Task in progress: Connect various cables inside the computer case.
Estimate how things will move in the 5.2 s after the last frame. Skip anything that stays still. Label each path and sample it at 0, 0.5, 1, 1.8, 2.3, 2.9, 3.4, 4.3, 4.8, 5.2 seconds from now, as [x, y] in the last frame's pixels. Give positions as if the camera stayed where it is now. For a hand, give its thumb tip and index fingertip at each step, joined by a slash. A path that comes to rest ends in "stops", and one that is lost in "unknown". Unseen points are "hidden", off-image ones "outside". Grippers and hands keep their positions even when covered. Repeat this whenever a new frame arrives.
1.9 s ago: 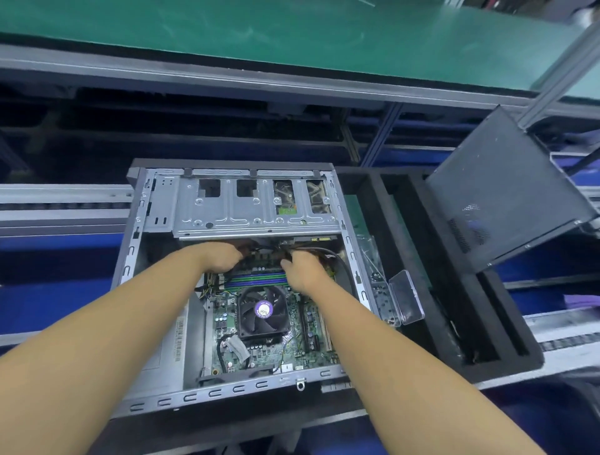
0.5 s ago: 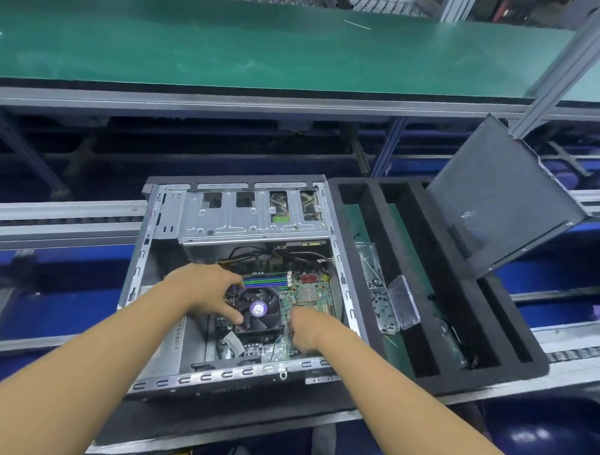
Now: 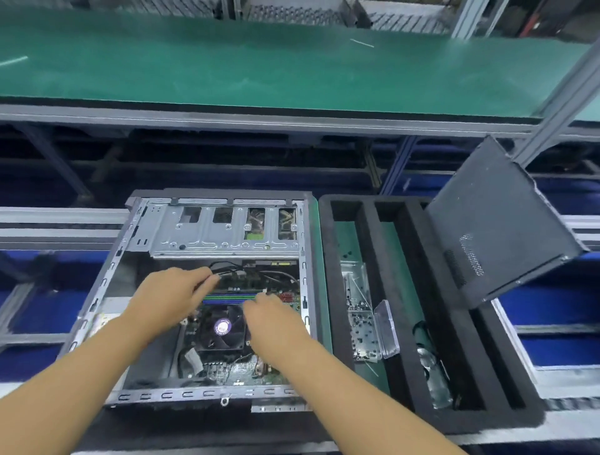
black power cable with connectors: [427, 343] [427, 343] [432, 349] [443, 304] [390, 293] [294, 300] [264, 290] [246, 302] [258, 325] [264, 338]
left hand: [219, 277]/[206, 288] [317, 268]/[333, 270] [417, 325]/[426, 321] [407, 303]/[418, 303] [376, 258]/[378, 246] [279, 268]/[304, 267] [217, 251]/[227, 248] [126, 265]/[128, 259] [186, 245]/[200, 240] [213, 249]/[228, 250]
right hand: [264, 326]/[252, 309] [335, 300]/[323, 291] [443, 343]/[437, 333] [462, 298]/[446, 298] [400, 272]/[389, 282] [321, 238]/[285, 255] [307, 254]/[312, 250] [357, 257]/[338, 256] [324, 258]/[305, 252] [293, 252]/[277, 259]

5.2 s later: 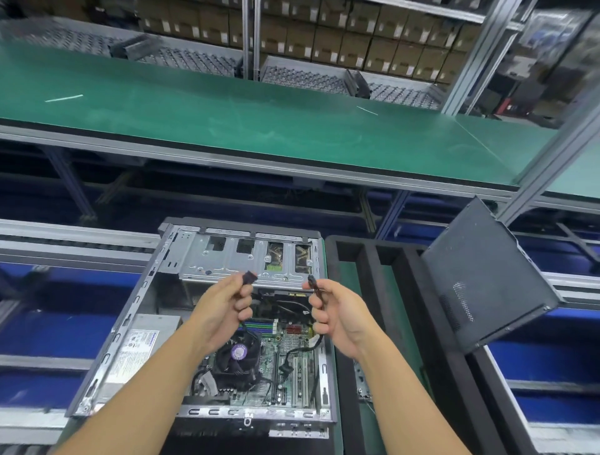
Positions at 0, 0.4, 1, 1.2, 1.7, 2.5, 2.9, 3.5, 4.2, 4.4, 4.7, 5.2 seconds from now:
black power cable with connectors: [286, 362] [274, 353] [274, 359] [274, 364] [276, 369] [288, 335] [290, 332] [292, 332] [277, 369] [275, 364] [276, 363] [269, 358]
left hand: [243, 275]/[256, 277] [280, 305]/[287, 307] [294, 317]/[294, 308] [289, 314]/[281, 305] [304, 311]/[311, 312] [300, 302]/[298, 304] [302, 302]/[301, 304] [305, 307]/[298, 302] [298, 303]/[289, 304] [300, 300]/[289, 305] [301, 305]/[293, 304] [292, 299]/[287, 300]
right hand: [316, 284]/[301, 289] [286, 330]/[285, 340] [287, 341]/[278, 334] [290, 337]/[282, 327] [296, 339]/[285, 335] [294, 339]/[289, 329] [294, 333]/[290, 325] [295, 333]/[289, 326] [290, 336]/[286, 323] [297, 339]/[296, 325] [297, 338]/[292, 328] [300, 330]/[301, 325]

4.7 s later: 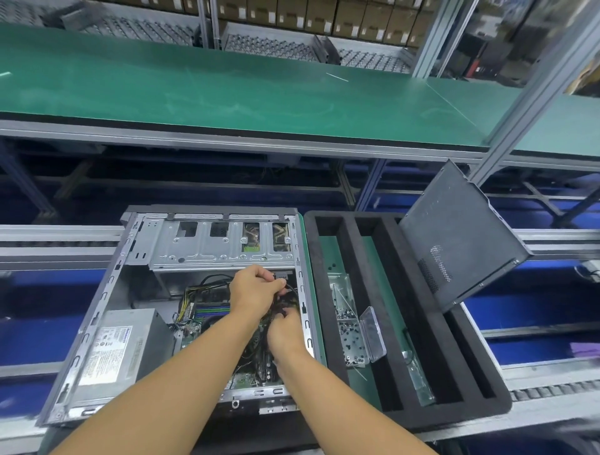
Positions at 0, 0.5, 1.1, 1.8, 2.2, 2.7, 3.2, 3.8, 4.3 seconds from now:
black power cable with connectors: [262, 342] [254, 339] [268, 300] [236, 311] [231, 303] [231, 294] [237, 292] [232, 290] [233, 288]
left hand: [282, 283]/[274, 283] [273, 279]/[267, 280] [271, 279]/[269, 277] [212, 311]/[214, 313] [218, 313]/[217, 314] [216, 296]/[219, 296] [227, 298]/[223, 297] [213, 297]/[214, 298] [210, 302]/[215, 298]
right hand: [281, 316]/[276, 306] [283, 308]/[285, 303] [281, 295]/[278, 282] [252, 299]/[248, 305] [243, 294]/[243, 290] [239, 295]/[243, 298] [249, 297]/[250, 300] [258, 300]/[245, 294] [255, 294]/[250, 293]

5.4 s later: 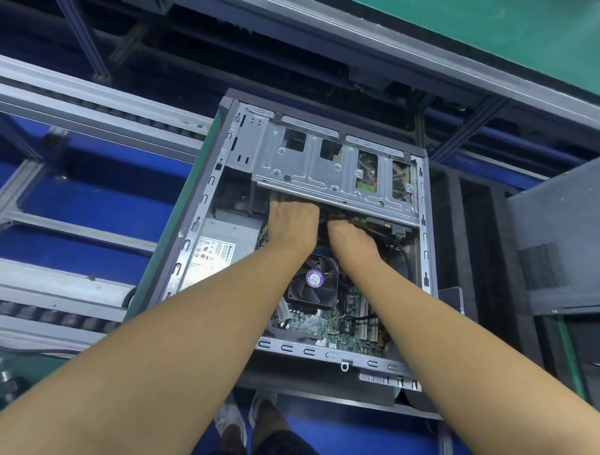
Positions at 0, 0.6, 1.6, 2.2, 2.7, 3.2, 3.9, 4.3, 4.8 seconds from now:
black power cable with connectors: [323, 222] [325, 220] [322, 223] [321, 224] [344, 249] [359, 275] stops
dark gray SATA data cable: hidden hidden hidden hidden hidden [556, 373] [484, 338] outside [549, 220]
left hand: [300, 223]/[305, 229] [312, 208]/[317, 208] [309, 225]/[311, 219] [305, 225]/[301, 224] [331, 220]/[334, 225] [475, 217]/[495, 226] [488, 293]/[502, 301] [530, 264]/[520, 258] [477, 194]/[497, 191]
right hand: [348, 246]/[334, 236] [346, 239]/[336, 230] [336, 234]/[335, 227] [335, 236]/[335, 238] [360, 257]/[352, 255] [498, 249]/[472, 253] [480, 344]/[474, 342] [541, 274]/[556, 262] [482, 229]/[494, 212]

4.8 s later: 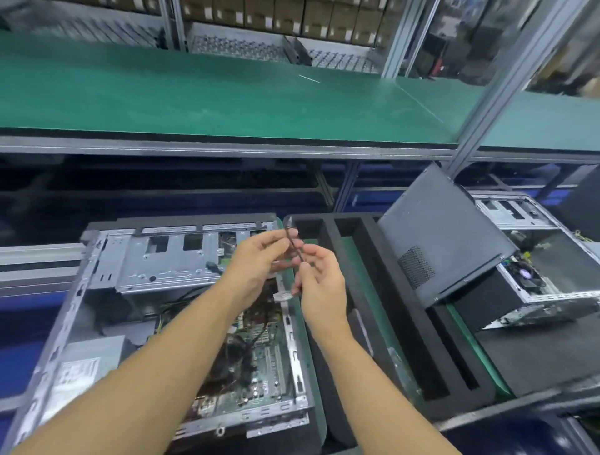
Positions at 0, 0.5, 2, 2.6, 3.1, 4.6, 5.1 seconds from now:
dark gray SATA data cable: [296, 253] [224, 313] [255, 321] stops
left hand: [288, 242]/[298, 236] [198, 278]/[216, 275] [259, 293]/[258, 293] [262, 295]/[257, 294] [258, 289]/[237, 294] [251, 314]/[256, 314] [253, 318]/[247, 323]
right hand: [304, 264]/[301, 251] [278, 284]/[274, 266] [273, 328]/[259, 329] [273, 329]/[257, 333] [270, 326]/[254, 332] unknown

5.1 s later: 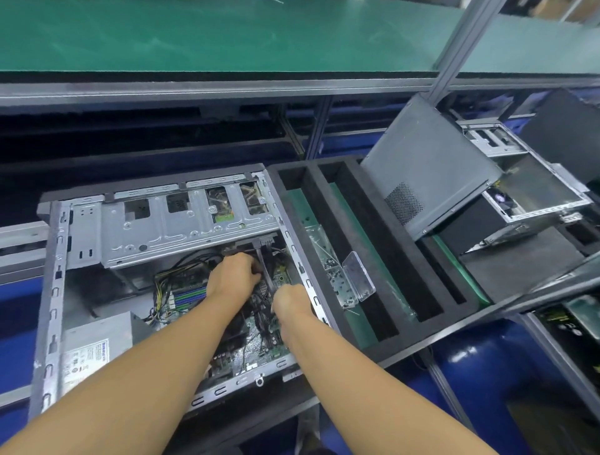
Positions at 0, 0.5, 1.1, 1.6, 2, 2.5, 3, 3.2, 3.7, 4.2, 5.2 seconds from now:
dark gray SATA data cable: [267, 275] [267, 273] [265, 273] [265, 273] [265, 271] [236, 261] hidden hidden hidden hidden hidden
left hand: [257, 274]/[253, 279] [245, 277]/[253, 279] [244, 280]/[254, 276] [248, 275]/[256, 275] [244, 278]/[254, 280] [228, 266]/[242, 263] outside outside outside outside outside
right hand: [291, 294]/[275, 293] [280, 290]/[276, 292] [285, 292]/[278, 291] [282, 296]/[271, 297] [283, 289]/[273, 289] [239, 276]/[238, 262] outside outside outside outside outside

